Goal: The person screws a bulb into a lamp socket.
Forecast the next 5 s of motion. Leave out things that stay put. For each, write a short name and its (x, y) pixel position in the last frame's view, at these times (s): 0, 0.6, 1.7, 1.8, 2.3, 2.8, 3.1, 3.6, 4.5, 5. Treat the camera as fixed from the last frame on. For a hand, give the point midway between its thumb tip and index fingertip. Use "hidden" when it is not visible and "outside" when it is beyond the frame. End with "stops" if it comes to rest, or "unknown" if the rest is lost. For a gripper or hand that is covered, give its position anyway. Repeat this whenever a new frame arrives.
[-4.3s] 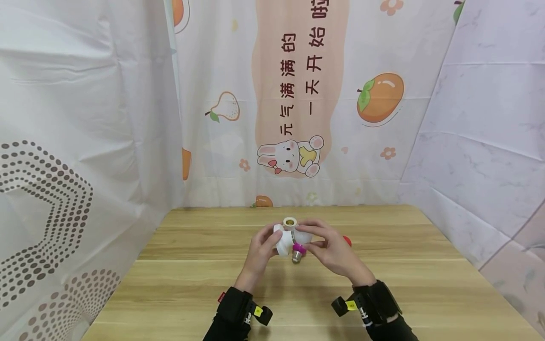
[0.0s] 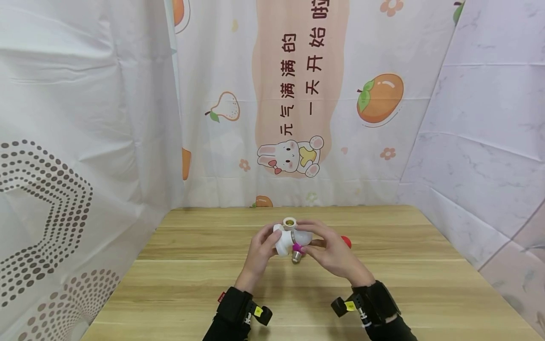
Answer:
white light bulb: (302, 238) (303, 238) (303, 238) (303, 239) (305, 239) (305, 240) (306, 241) (305, 237) (300, 226) (301, 225)

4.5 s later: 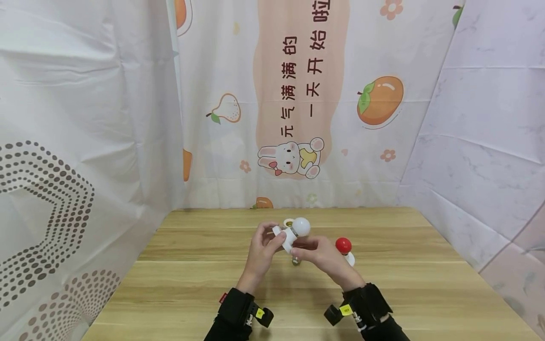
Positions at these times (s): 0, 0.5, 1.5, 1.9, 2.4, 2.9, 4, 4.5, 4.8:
white light bulb: (301, 227) (301, 226) (301, 234) (302, 243) (301, 258) (300, 270) (302, 271) (312, 268) (316, 263)
white round lamp socket base: (286, 239) (289, 240) (297, 251) (299, 258) (301, 271) (301, 282) (304, 283) (312, 279) (315, 275)
left hand: (287, 232) (290, 237) (302, 253) (305, 262) (307, 278) (305, 293) (305, 291) (301, 258) (296, 230)
right hand: (295, 249) (297, 247) (303, 257) (305, 267) (304, 280) (306, 293) (307, 293) (317, 288) (322, 283)

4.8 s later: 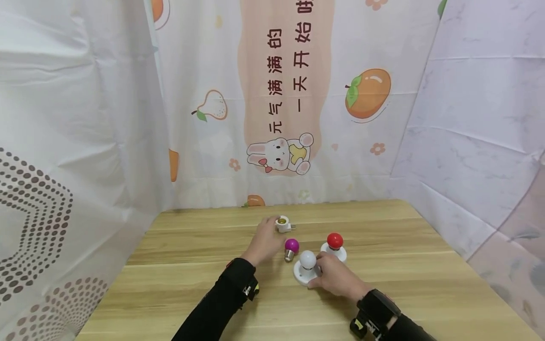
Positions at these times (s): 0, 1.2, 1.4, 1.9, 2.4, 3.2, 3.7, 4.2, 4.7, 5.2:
white plug-in socket adapter: (283, 224) (286, 227) (285, 229) (279, 236) (269, 242) (265, 248) (279, 247) (282, 241) (281, 237) (276, 234)
left hand: (287, 227) (293, 228) (291, 230) (285, 236) (275, 242) (273, 252) (287, 249) (289, 243) (288, 242) (282, 235)
right hand: (314, 280) (315, 278) (315, 278) (315, 277) (320, 277) (311, 278) (294, 256) (290, 249) (289, 247) (281, 247)

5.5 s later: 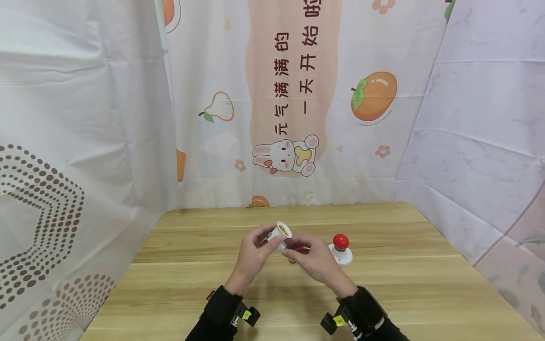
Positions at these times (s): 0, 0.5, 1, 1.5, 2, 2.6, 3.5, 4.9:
purple light bulb: (296, 253) (296, 253) (296, 253) (296, 253) (292, 257) (284, 257) (291, 248) (298, 229)
left hand: (285, 233) (275, 228) (277, 229) (278, 230) (279, 231) (280, 232) (280, 232) (284, 235)
right hand: (286, 250) (292, 244) (293, 241) (293, 245) (298, 258) (290, 263) (291, 250) (302, 231)

